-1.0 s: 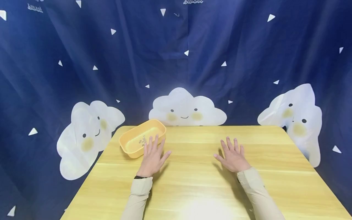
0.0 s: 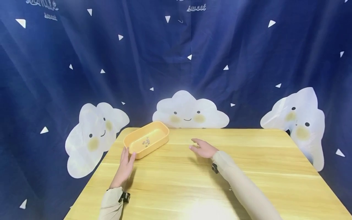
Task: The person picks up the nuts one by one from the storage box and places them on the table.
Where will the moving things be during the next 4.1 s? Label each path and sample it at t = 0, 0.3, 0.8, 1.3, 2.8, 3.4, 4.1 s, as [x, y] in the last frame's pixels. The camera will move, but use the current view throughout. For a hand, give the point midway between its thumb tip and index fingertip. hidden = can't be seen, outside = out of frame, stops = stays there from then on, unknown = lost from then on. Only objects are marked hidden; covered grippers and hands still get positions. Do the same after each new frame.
yellow plastic storage box: [146, 140] [146, 140] [146, 140] [147, 140] [155, 142] [163, 144] [163, 144]
left hand: [129, 150] [122, 149] [124, 151] [125, 152] [132, 152] [138, 152] [136, 147]
right hand: [190, 143] [182, 137] [173, 133] [168, 134] [173, 138] [182, 144] [184, 137]

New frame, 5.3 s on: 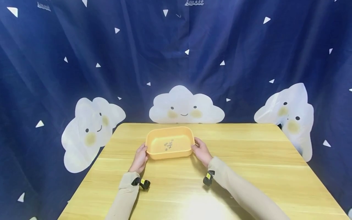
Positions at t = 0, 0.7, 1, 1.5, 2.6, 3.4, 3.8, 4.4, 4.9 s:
yellow plastic storage box: [170, 144] [177, 146] [179, 146] stops
left hand: [146, 144] [153, 145] [155, 145] [154, 141] [157, 138] [156, 142] stops
right hand: [192, 142] [200, 147] [202, 149] [202, 148] [205, 144] [204, 136] stops

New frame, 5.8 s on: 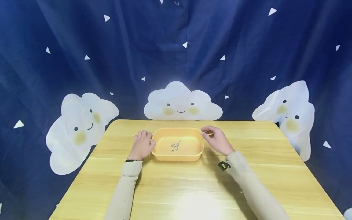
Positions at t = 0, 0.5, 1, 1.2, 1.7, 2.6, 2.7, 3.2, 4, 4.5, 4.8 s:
right hand: [201, 132] [188, 131] [179, 137] [176, 139] [173, 146] [175, 152] [175, 151] [174, 150] [173, 151] [172, 155] [173, 151]

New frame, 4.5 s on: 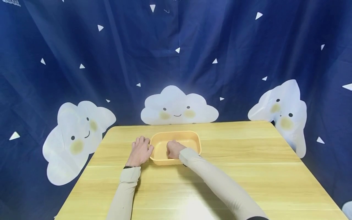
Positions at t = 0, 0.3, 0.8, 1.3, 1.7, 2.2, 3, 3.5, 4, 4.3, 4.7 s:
small metal nut: hidden hidden hidden hidden hidden [169, 153] [170, 152] [171, 149] [174, 146] [174, 146] [178, 145]
right hand: [170, 158] [171, 154] [171, 154] [171, 156] [171, 155] [168, 155] [169, 152] [169, 150] [172, 147] [173, 147] [176, 145]

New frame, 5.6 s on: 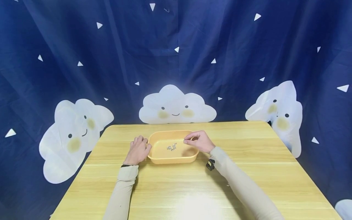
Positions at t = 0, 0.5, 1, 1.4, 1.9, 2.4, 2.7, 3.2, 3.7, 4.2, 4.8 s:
small metal nut: [184, 142] [190, 140] [201, 141] [205, 145] [205, 148] stops
right hand: [183, 142] [190, 140] [199, 141] [204, 145] [205, 150] [204, 151] [204, 151] [206, 150] stops

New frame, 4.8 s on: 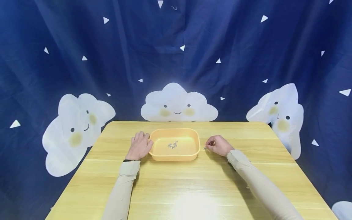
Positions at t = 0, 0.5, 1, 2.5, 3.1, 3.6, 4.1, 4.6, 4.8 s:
right hand: [206, 147] [202, 140] [196, 137] [179, 133] [175, 138] [173, 142] [172, 142] [171, 146] [172, 146]

